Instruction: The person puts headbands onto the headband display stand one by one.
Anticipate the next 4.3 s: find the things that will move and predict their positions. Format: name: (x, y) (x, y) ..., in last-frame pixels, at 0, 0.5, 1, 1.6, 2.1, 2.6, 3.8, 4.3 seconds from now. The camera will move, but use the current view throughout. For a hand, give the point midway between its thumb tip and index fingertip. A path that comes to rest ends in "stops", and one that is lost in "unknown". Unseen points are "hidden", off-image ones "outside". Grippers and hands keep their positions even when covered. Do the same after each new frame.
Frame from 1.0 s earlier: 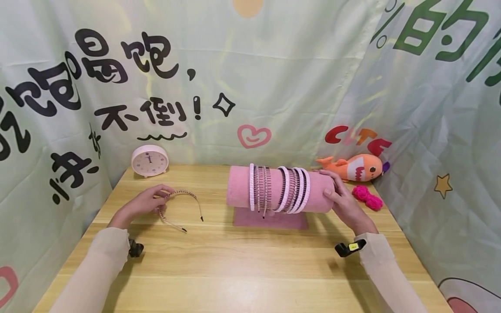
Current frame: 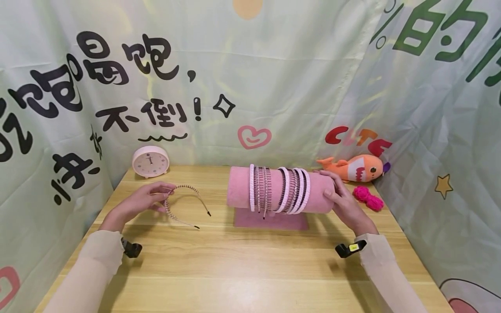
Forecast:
thin wavy metal headband: (170, 193) (177, 187) (186, 179) (206, 176) (221, 178) (228, 180) (235, 181) (242, 181)
left hand: (175, 192) (182, 186) (192, 177) (213, 171) (226, 171) (235, 171) (240, 175) (247, 176)

